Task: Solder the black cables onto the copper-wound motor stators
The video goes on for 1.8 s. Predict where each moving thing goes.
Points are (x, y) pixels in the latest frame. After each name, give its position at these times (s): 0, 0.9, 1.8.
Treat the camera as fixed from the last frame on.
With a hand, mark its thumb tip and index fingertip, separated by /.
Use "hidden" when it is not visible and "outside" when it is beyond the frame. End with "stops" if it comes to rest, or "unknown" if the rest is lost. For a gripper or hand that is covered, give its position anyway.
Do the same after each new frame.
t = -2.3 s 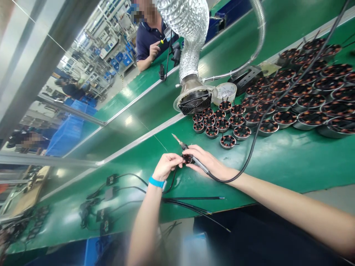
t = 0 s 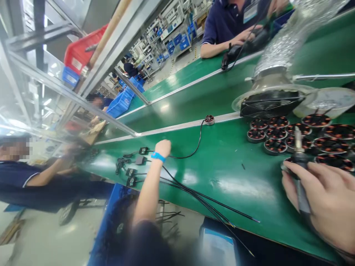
soldering iron: (302, 181) (259, 184) (245, 172)
black cable with control box: (186, 157) (176, 143) (176, 143)
copper-wound motor stator: (294, 164) (252, 173) (230, 168)
left hand: (171, 145)/(171, 147) (210, 194)/(211, 192) (193, 190)/(192, 190)
right hand: (284, 178)/(289, 161) (256, 183)/(243, 170) (232, 173)/(234, 160)

